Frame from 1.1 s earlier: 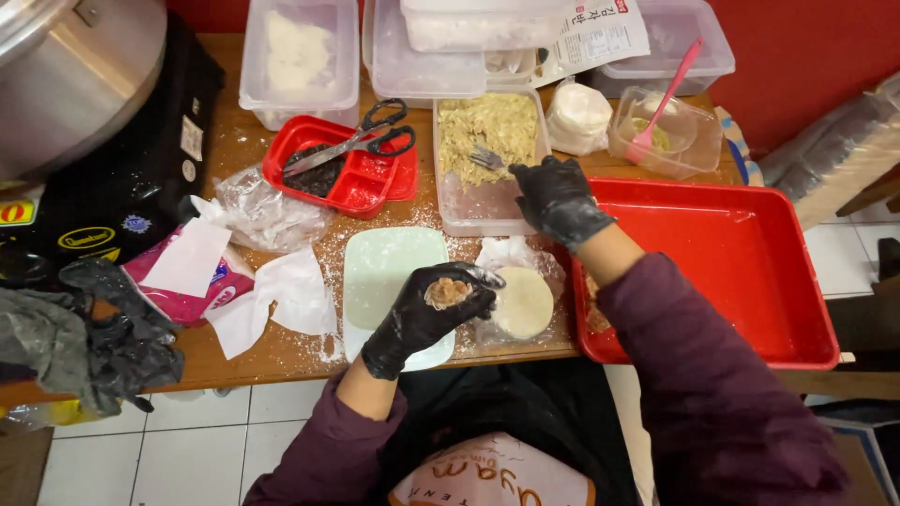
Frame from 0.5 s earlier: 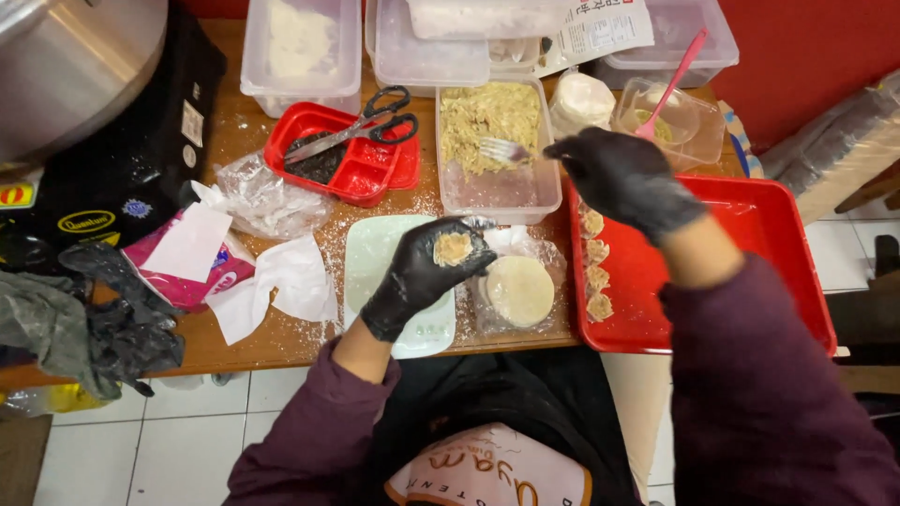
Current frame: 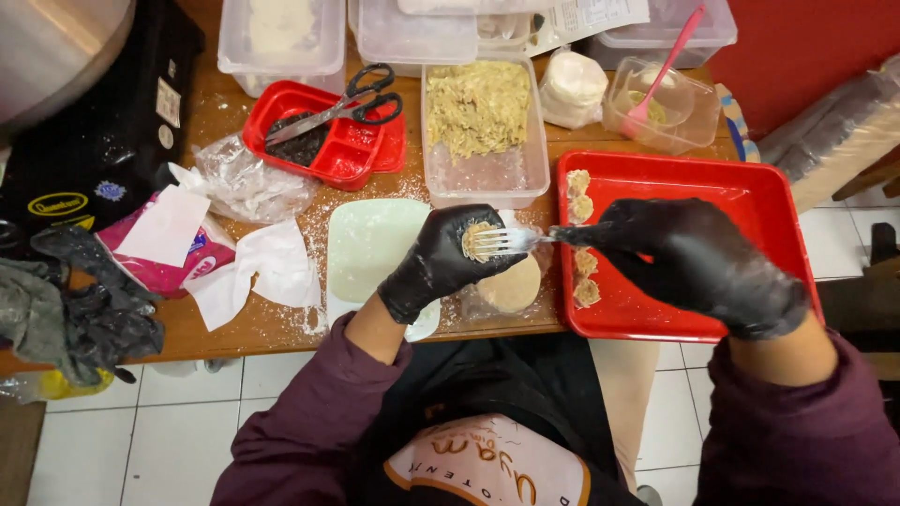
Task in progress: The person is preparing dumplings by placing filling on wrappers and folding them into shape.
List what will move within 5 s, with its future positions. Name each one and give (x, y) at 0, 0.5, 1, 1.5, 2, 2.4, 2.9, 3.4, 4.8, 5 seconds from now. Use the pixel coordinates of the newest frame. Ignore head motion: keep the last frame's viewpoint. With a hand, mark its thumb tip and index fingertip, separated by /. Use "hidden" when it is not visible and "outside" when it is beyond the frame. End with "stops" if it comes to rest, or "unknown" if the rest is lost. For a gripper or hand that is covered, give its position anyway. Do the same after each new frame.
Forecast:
metal fork: (541, 238) (518, 229) (523, 134) (548, 147) stops
filled dumpling: (478, 240) (476, 230) (450, 218) (518, 215) (629, 292) (609, 314) hidden hidden hidden hidden
round dumpling wrapper: (509, 282) (509, 282) (509, 282) (509, 282) (509, 282) (509, 282) (491, 268) (489, 270) (542, 224) (545, 215)
left hand: (524, 259)/(499, 244) (519, 245)/(502, 220) (491, 234)/(474, 222) (460, 173)/(516, 168) (522, 219)/(561, 209) (379, 207)/(420, 170) (405, 241)/(418, 221) (414, 239)/(423, 219) (448, 263)/(460, 235) (459, 265)/(481, 242)
right hand: (601, 247)/(571, 239) (585, 248)/(560, 235) (550, 125)/(545, 124) (507, 234)/(494, 195) (608, 306)/(616, 274) (596, 301)/(599, 281) (491, 307)/(501, 291) (497, 307)/(507, 299) (553, 193)/(551, 171) (563, 189)/(562, 159)

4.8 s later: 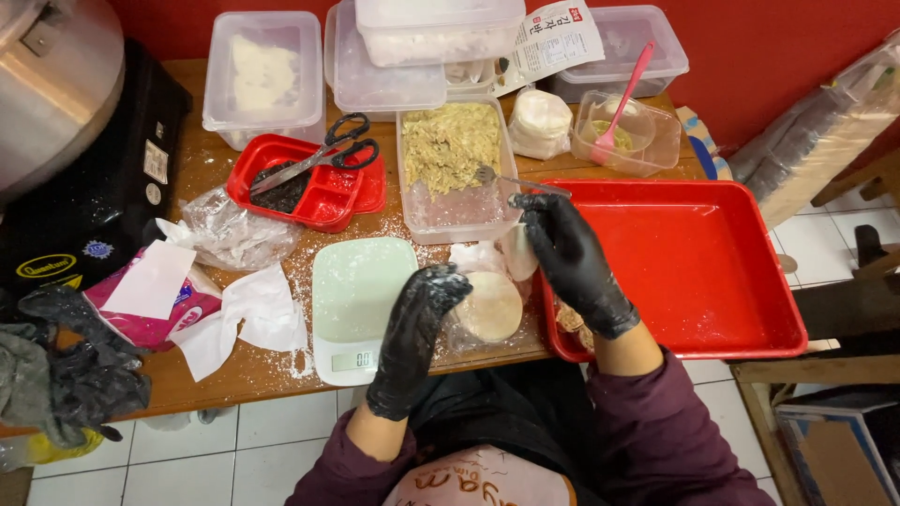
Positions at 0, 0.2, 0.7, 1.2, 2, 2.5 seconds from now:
metal fork: (520, 181) (520, 181) (520, 181) (520, 181) (503, 174) (497, 173)
round dumpling wrapper: (519, 252) (521, 243) (503, 258) (476, 295) (447, 292) (455, 281)
left hand: (432, 296)/(442, 268) (443, 297)/(463, 273) (450, 280)/(486, 267) (419, 266)/(460, 251) (456, 311)/(438, 275) (457, 306)/(450, 270)
right hand: (526, 222)/(522, 201) (536, 217)/(532, 190) (511, 240)/(506, 214) (484, 251)/(479, 226) (518, 185)/(519, 178) (539, 206)/(534, 184)

